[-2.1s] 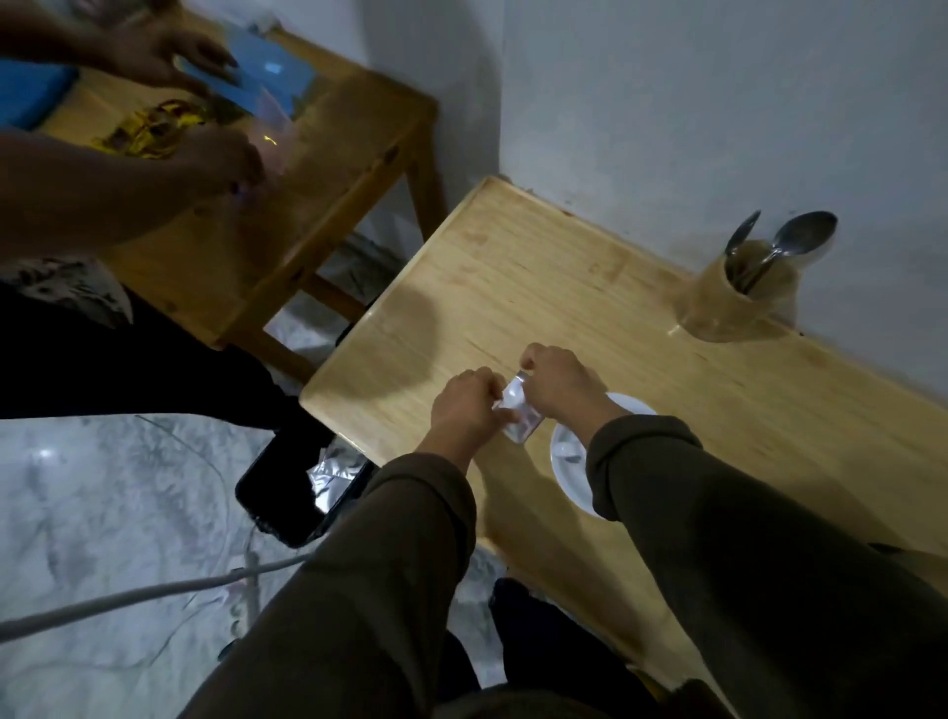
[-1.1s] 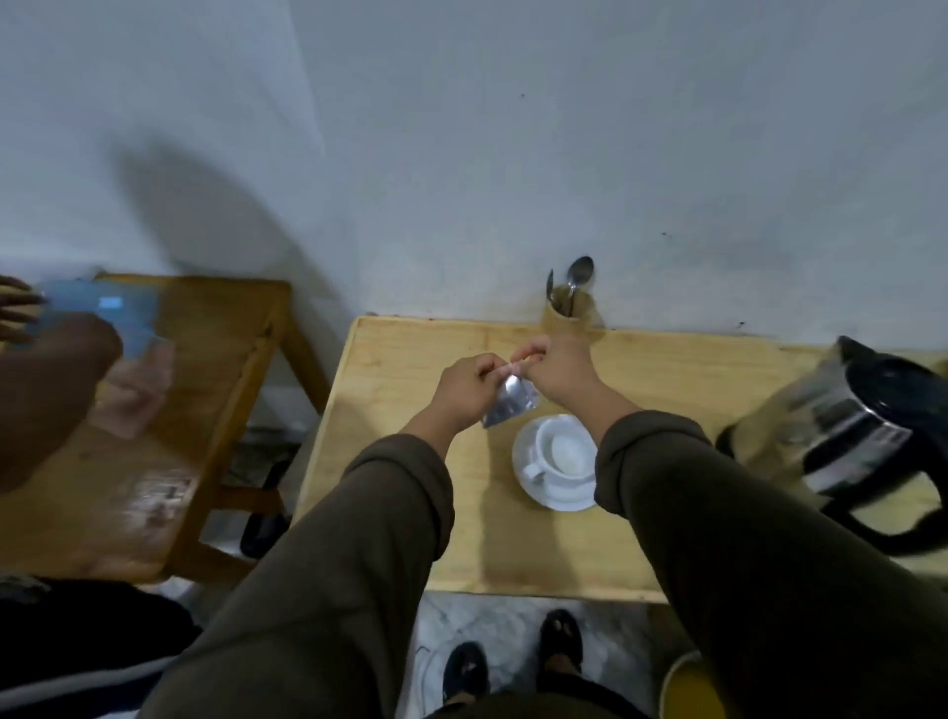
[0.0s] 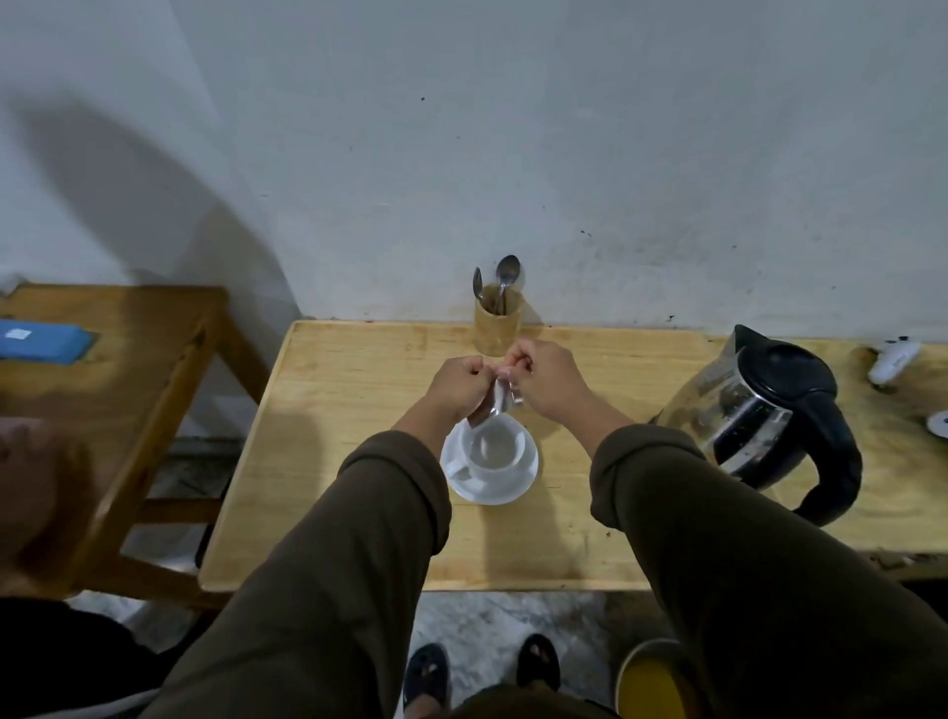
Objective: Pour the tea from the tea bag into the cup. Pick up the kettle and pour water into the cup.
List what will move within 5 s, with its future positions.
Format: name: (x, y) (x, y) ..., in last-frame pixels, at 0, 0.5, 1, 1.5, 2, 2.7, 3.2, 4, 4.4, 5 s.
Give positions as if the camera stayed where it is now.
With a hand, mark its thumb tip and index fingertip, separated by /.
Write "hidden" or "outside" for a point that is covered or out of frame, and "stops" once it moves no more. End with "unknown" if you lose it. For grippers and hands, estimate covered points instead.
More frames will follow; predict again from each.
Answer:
small silver tea sachet: (493, 399) (491, 409) (482, 436) (485, 440) (488, 423) (485, 424) (489, 427) (416, 414) (406, 452) (401, 451)
left hand: (492, 367)/(501, 386) (476, 384)/(493, 396) (468, 409)/(472, 419) (472, 421)/(464, 427) (462, 385)/(470, 415) (479, 414)/(473, 416) (476, 420)/(482, 415) (400, 420)/(403, 417) (401, 470)/(395, 462) (430, 484)/(413, 465)
right hand: (506, 369)/(507, 369) (507, 389)/(503, 390) (497, 426)/(497, 426) (507, 444)/(496, 439) (506, 427)/(518, 432) (503, 429)/(518, 432) (511, 428)/(524, 431) (452, 422)/(425, 389) (433, 447)/(427, 434) (441, 450)/(432, 424)

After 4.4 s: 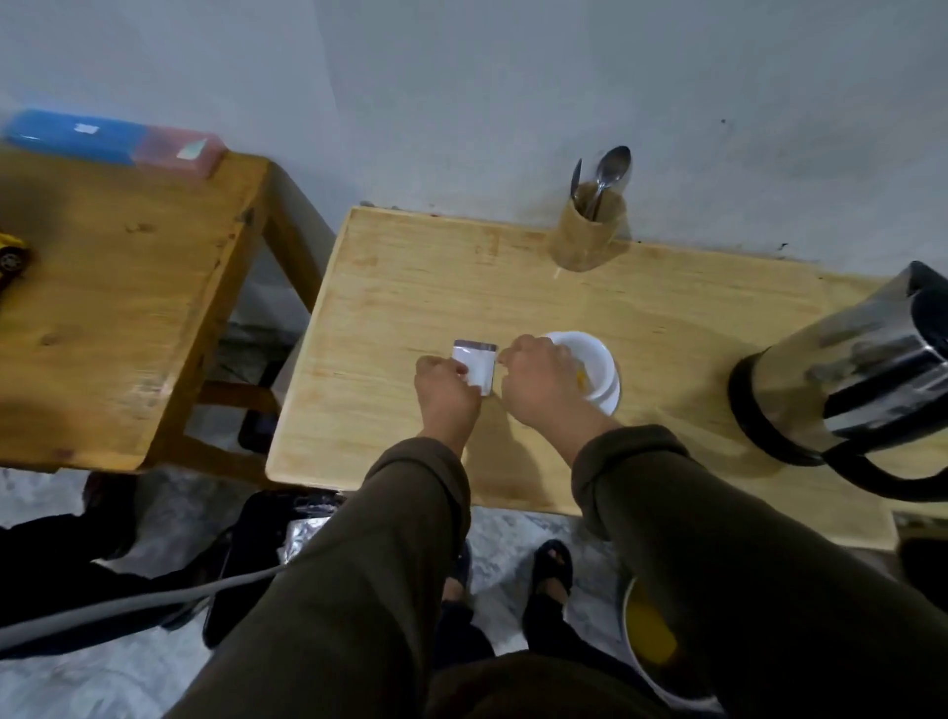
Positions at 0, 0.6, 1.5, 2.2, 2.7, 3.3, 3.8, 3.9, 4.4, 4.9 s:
steel electric kettle with black handle: (856, 379) (856, 379) (841, 359) (758, 341) (701, 374) (705, 350) (714, 341) (716, 340) (721, 340) (724, 343)
left hand: (471, 386)/(463, 376) (503, 405)/(482, 382) (607, 436)/(534, 391) (599, 455)/(533, 397) (596, 457)/(530, 397) (595, 458)/(527, 397) stops
right hand: (515, 367)/(505, 351) (531, 372)/(519, 342) outside (937, 339)/(945, 313) (785, 320)/(772, 290) (719, 302)/(708, 279) (739, 284)/(716, 267) stops

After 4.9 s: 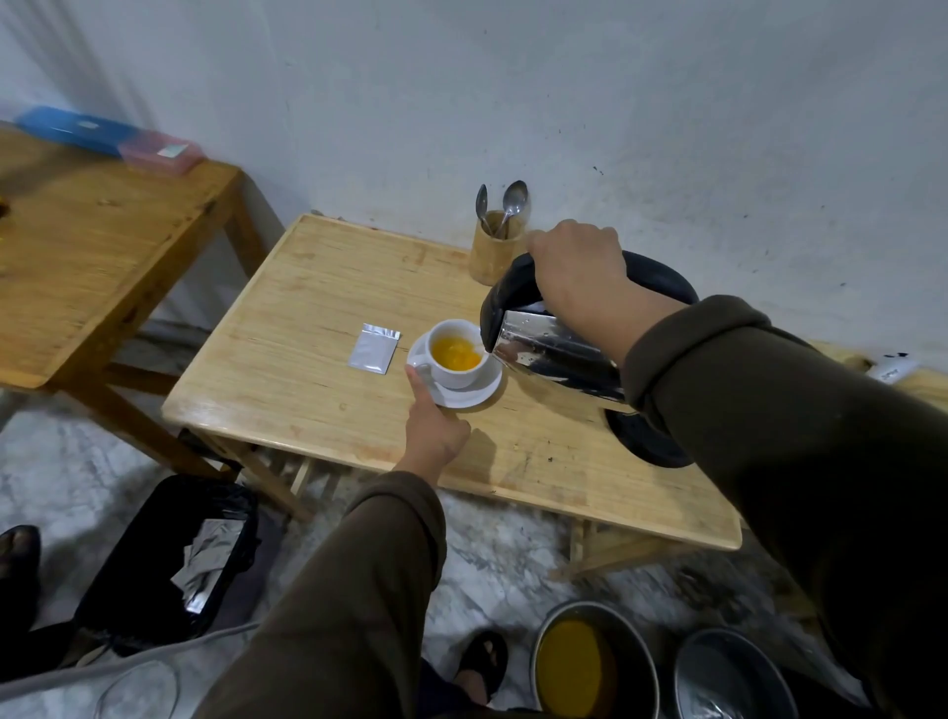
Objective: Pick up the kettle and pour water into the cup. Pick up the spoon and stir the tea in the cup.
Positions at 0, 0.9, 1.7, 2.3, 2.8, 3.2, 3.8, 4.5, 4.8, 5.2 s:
steel electric kettle with black handle: (575, 331) (672, 337) (700, 370) (702, 377) (719, 385) stops
metal spoon: (484, 221) (484, 221) (484, 221) (484, 221) (484, 221) (484, 221) (483, 220) (491, 215) (489, 192) (489, 279)
left hand: (459, 424)/(403, 366) (465, 426)/(428, 384) (467, 425)/(423, 386) (467, 427)/(431, 385) (437, 408)/(424, 392) (413, 382)/(416, 391) (427, 345)/(429, 368) (429, 349)/(425, 370) (421, 357)/(410, 359) (424, 352)/(414, 367)
right hand: (547, 256)/(540, 246) (758, 361)/(768, 352) (771, 417)/(789, 409) (740, 427)/(802, 425) (593, 395)/(616, 388) (518, 314)/(512, 317) (503, 214)/(499, 220) (495, 210)/(491, 217) (494, 185)/(490, 187) (497, 282)/(492, 284)

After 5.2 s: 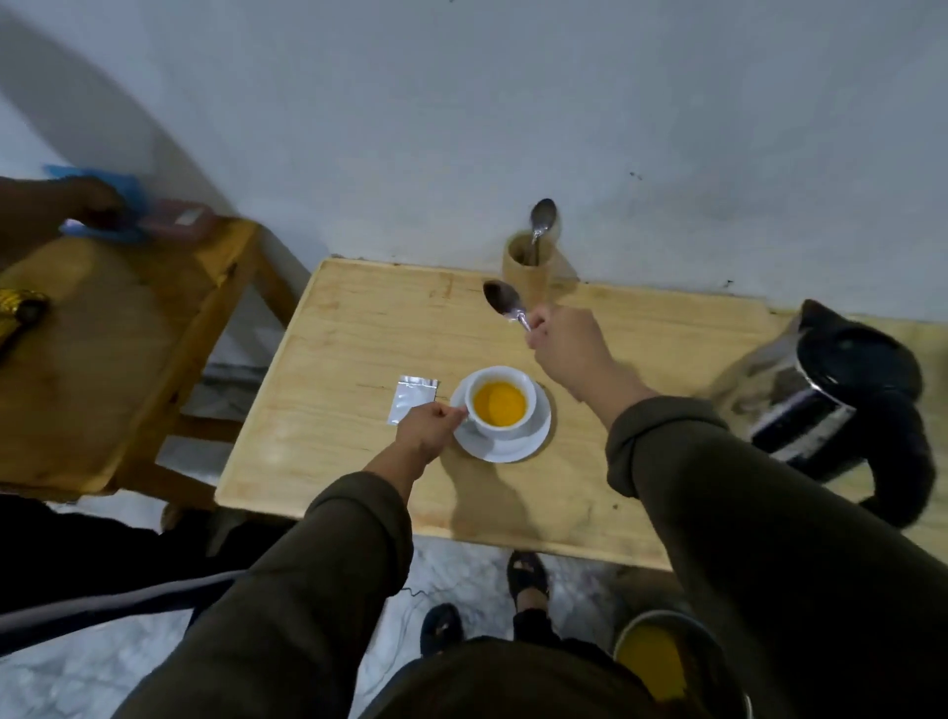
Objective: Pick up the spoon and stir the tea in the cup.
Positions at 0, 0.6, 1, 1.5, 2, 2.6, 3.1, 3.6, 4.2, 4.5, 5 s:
metal spoon: (526, 323) (534, 397) (528, 389) (513, 378) (511, 391) (506, 388) (506, 385) (512, 384) (507, 382) (506, 393) (501, 391)
right hand: (537, 330)/(531, 330) (509, 407)/(512, 400) (520, 378)/(523, 404) (512, 364)/(509, 378) (510, 372)/(510, 390) (507, 377)/(500, 394) (512, 378)/(502, 386) (516, 376)/(507, 378) (511, 374)/(502, 378) (502, 379)/(506, 395) (498, 378)/(500, 397)

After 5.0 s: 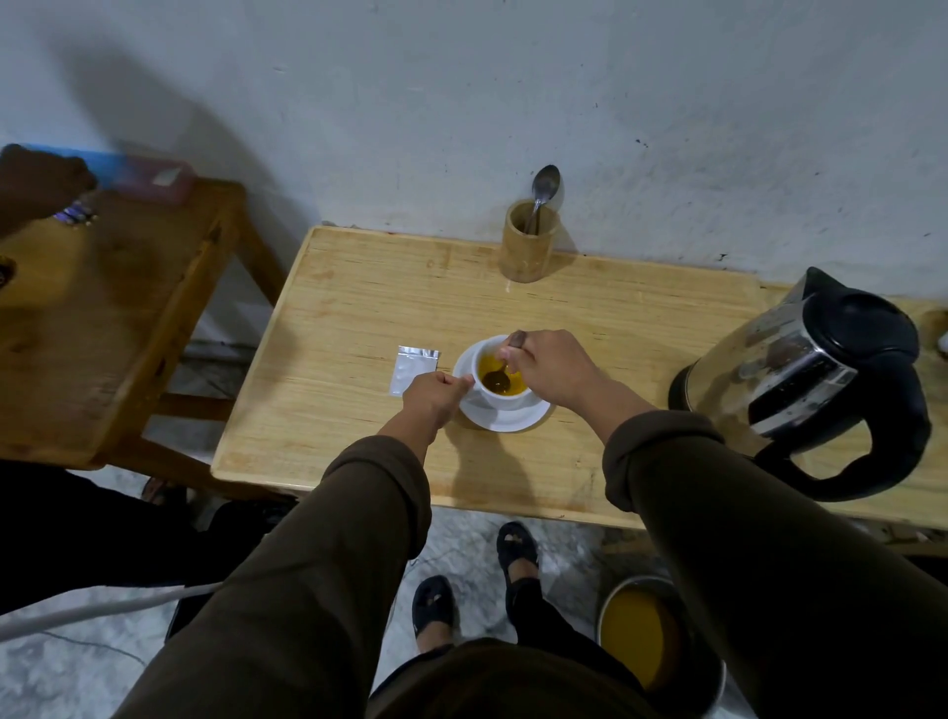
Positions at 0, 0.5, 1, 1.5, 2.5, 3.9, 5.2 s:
metal spoon: (507, 360) (507, 361) (509, 356) (518, 349) (525, 349) (514, 356) (528, 429)
right hand: (506, 345)/(507, 365) (506, 348)/(504, 361) (511, 346)/(501, 352) (513, 341)/(504, 350) (526, 335)/(518, 345) (509, 355)/(499, 352) (528, 459)/(544, 450)

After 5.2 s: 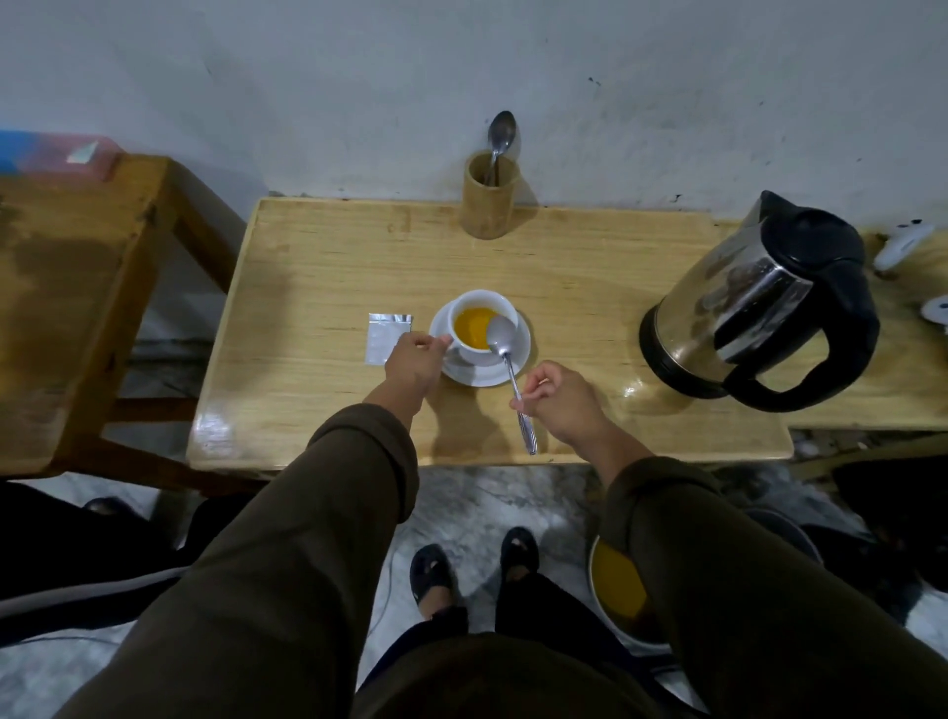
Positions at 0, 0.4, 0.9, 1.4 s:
metal spoon: (512, 378) (553, 354) stops
left hand: (449, 334)/(437, 343) (443, 333)/(441, 347) (438, 335)/(439, 349) (417, 337)/(433, 347)
right hand: (515, 408)/(531, 395) (548, 379)/(550, 371) (562, 380)/(561, 374) (549, 370)/(566, 374)

